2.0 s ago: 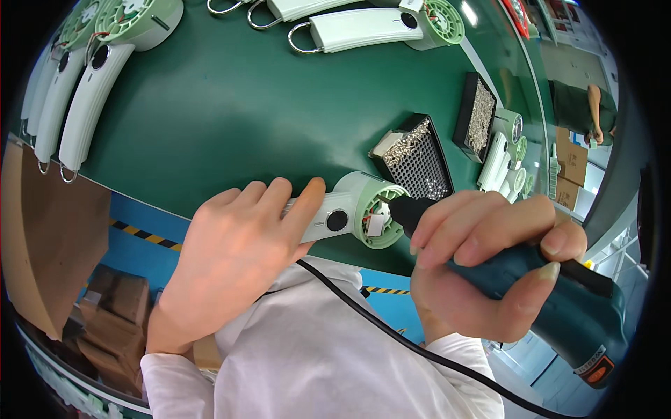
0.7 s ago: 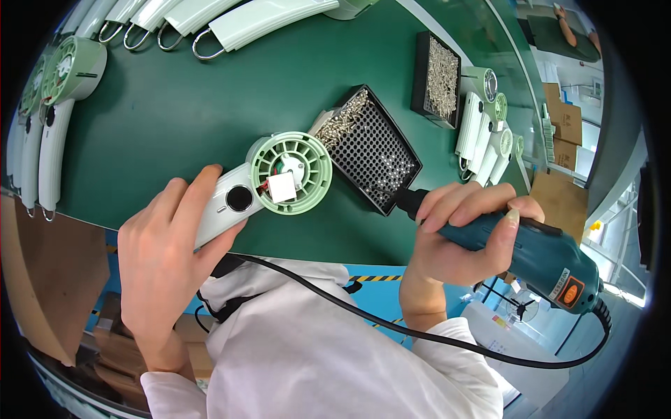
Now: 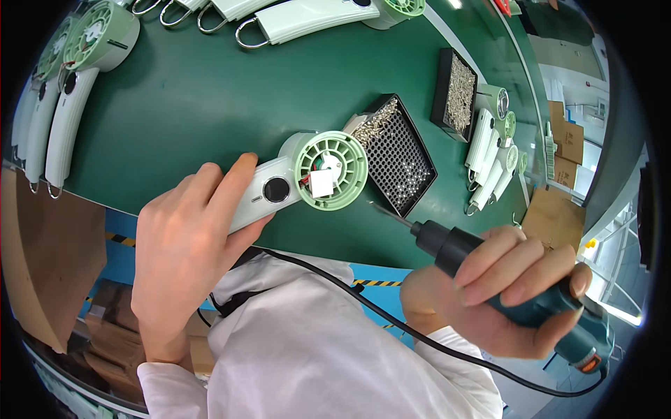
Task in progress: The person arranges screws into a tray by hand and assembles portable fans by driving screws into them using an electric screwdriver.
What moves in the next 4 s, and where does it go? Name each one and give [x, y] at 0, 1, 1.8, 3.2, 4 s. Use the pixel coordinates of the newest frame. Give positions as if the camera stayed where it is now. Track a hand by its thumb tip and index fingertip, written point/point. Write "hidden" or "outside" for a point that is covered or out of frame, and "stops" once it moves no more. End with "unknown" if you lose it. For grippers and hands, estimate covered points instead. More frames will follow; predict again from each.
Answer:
teal electric screwdriver: [514, 285] [474, 334] [528, 246] [521, 240] [474, 288]
white and green portable fan: [283, 185] [281, 185] [206, 120] hidden [214, 125]
left hand: [254, 213]/[243, 162] [252, 222]/[248, 161] [193, 175]/[239, 132] unknown
right hand: [566, 336]/[582, 276] [462, 359]/[500, 277] [545, 236]/[547, 209] [529, 226]/[528, 203] [538, 356]/[558, 286]

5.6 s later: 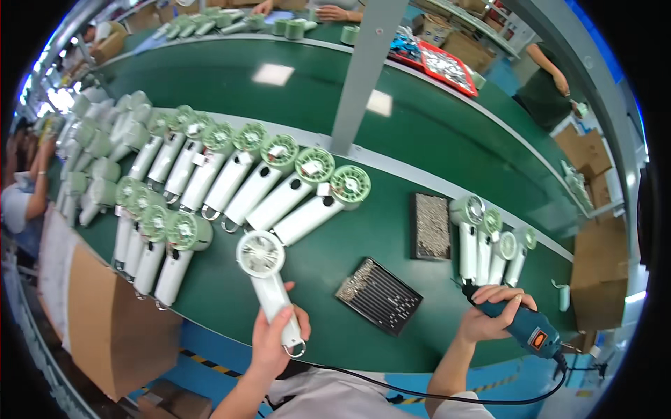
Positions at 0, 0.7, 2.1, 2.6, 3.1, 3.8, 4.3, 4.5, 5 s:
teal electric screwdriver: [516, 317] [506, 306] [504, 315] [482, 287] [463, 293] [502, 290] stops
white and green portable fan: [268, 285] [234, 125] [251, 69] stops
black perforated screw tray: [379, 295] [379, 295] [379, 295] [372, 282] [365, 273] stops
left hand: [288, 307]/[288, 286] [242, 170]/[214, 128] [332, 281]/[349, 227] [356, 310]/[372, 249] [331, 288]/[317, 244] [98, 219]/[87, 202] stops
right hand: [519, 300]/[523, 298] [511, 292]/[511, 288] [482, 292]/[494, 287] [491, 267]/[482, 276] [489, 264]/[479, 273] [486, 273]/[491, 263] stops

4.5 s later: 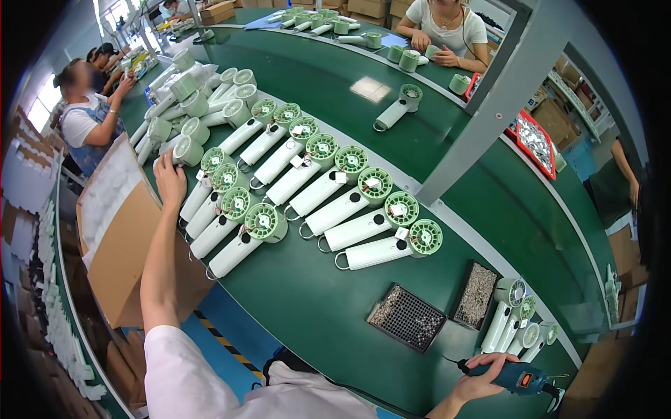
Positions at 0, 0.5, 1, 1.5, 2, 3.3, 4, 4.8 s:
white and green portable fan: [181, 154] [181, 154] [181, 154] [181, 154] [181, 154] [181, 154] [173, 151] [249, 234]

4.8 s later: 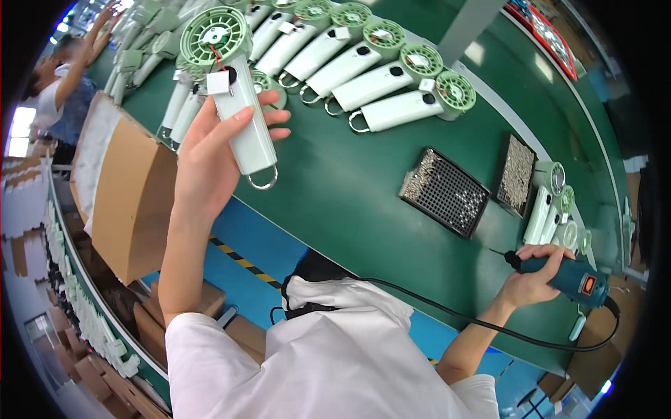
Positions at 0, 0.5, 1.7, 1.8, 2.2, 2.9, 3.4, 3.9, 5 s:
teal electric screwdriver: [563, 277] [564, 278] [547, 263] [548, 261] [546, 263] [511, 284] [499, 270] [503, 265] [530, 253]
white and green portable fan: [233, 94] [333, 175] [373, 244] [373, 244] [380, 239] [387, 243] stops
left hand: [245, 107]/[250, 79] [345, 212]/[343, 184] [353, 253]/[372, 217] [354, 253]/[372, 216] [364, 250]/[376, 211] stops
right hand: [559, 247]/[563, 243] [566, 252]/[566, 249] [551, 238]/[561, 223] [550, 236]/[560, 222] [556, 242]/[561, 228] [539, 318]/[546, 260] [515, 284]/[516, 241] [512, 286]/[523, 246] [535, 232]/[543, 217]

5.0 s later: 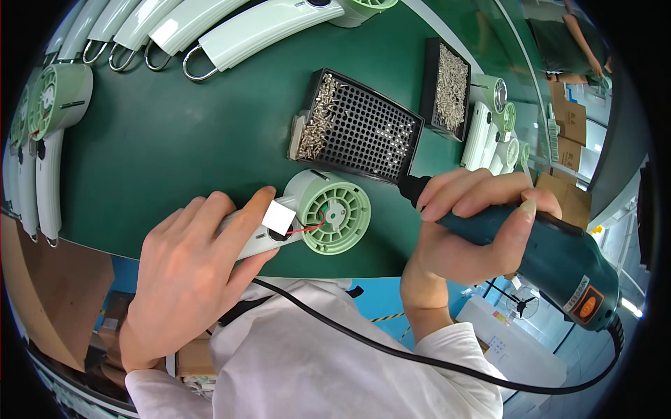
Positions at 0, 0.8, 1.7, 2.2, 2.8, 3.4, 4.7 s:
teal electric screwdriver: [521, 244] [530, 255] [498, 322] [463, 332] [531, 296] [530, 227] [442, 368]
white and green portable fan: [283, 223] [285, 223] [288, 221] [287, 221] [286, 223] [236, 225] [272, 228]
left hand: [259, 253]/[260, 194] [264, 252]/[266, 193] [266, 253]/[273, 192] [268, 255]/[270, 193] [257, 254]/[262, 194] [214, 260]/[199, 206] [246, 262]/[244, 200]
right hand: [532, 217]/[534, 186] [560, 248]/[557, 206] [541, 386]/[584, 306] [500, 358]/[521, 272] [576, 334]/[598, 269] [536, 193]/[545, 169] outside/[494, 365]

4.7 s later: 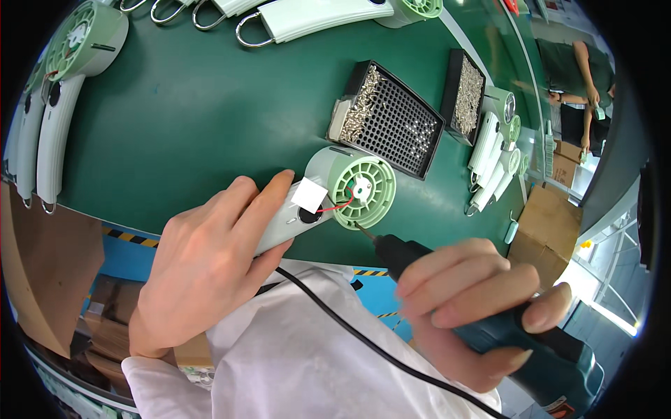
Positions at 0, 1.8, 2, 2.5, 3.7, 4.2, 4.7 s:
teal electric screwdriver: [498, 325] [545, 217] [543, 235] [496, 288] [484, 347] [522, 372] [537, 216]
white and green portable fan: [309, 206] [239, 130] [235, 130] [241, 131] [249, 131] [258, 133] [252, 88]
left hand: [274, 241]/[285, 175] [292, 174]/[281, 124] [297, 168]/[285, 121] [299, 170]/[291, 120] [311, 175]/[294, 126] [301, 177]/[292, 130] [303, 150]/[284, 101]
right hand: [513, 377]/[542, 312] [546, 182]/[554, 167] [571, 231]/[575, 204] [558, 332]/[570, 268] [441, 371]/[498, 325] [494, 373]/[525, 328] [536, 191]/[537, 185]

